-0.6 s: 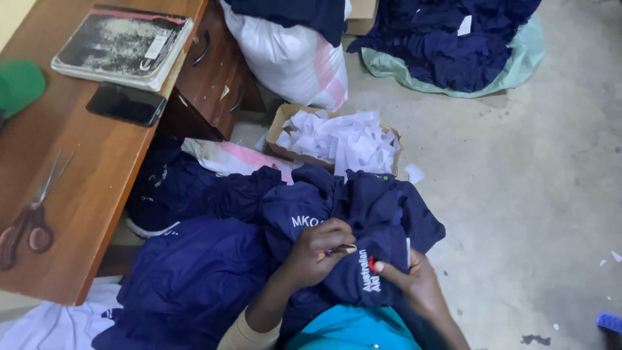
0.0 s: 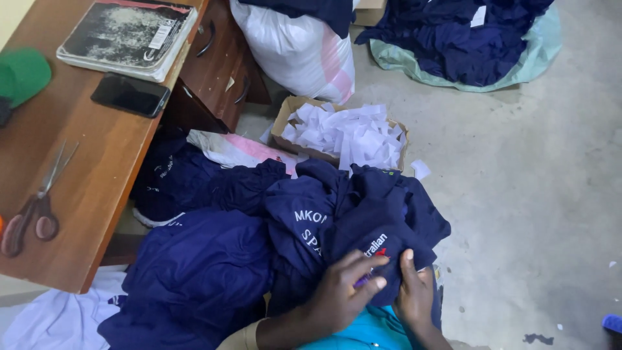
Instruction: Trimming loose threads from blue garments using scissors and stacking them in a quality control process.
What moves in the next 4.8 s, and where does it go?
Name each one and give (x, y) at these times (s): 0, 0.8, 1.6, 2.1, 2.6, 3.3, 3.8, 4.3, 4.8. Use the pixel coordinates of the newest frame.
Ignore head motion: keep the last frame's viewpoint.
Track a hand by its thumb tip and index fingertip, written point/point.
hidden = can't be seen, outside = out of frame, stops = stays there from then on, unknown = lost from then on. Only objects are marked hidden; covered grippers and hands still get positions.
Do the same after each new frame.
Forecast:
small purple thread snips: (363, 279) (368, 269) (376, 266) (373, 262) (373, 262) (366, 259) (368, 258) (353, 240) (369, 268)
left hand: (379, 277)/(385, 256) (374, 274)/(373, 246) (378, 274)/(378, 255) (372, 269)/(371, 250) (371, 268)/(373, 249) (369, 265)/(366, 246) (371, 263)/(370, 248) (362, 242)/(359, 224) (379, 278)/(383, 259)
right hand: (411, 248)/(395, 241) (406, 245)/(390, 246) (402, 244)/(389, 252) (401, 245)/(391, 240) (401, 246)/(391, 245) (396, 247)/(388, 234) (397, 247)/(386, 243) (370, 260)/(374, 239) (399, 248)/(393, 233)

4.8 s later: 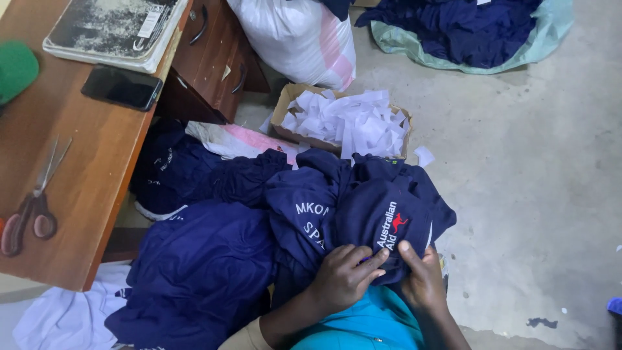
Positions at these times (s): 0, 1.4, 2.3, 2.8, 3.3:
left hand: (384, 271)/(387, 252) (374, 264)/(373, 244) (370, 265)/(371, 245) (373, 266)/(373, 248) (369, 261)/(368, 245)
right hand: (404, 239)/(398, 224) (395, 242)/(394, 228) stops

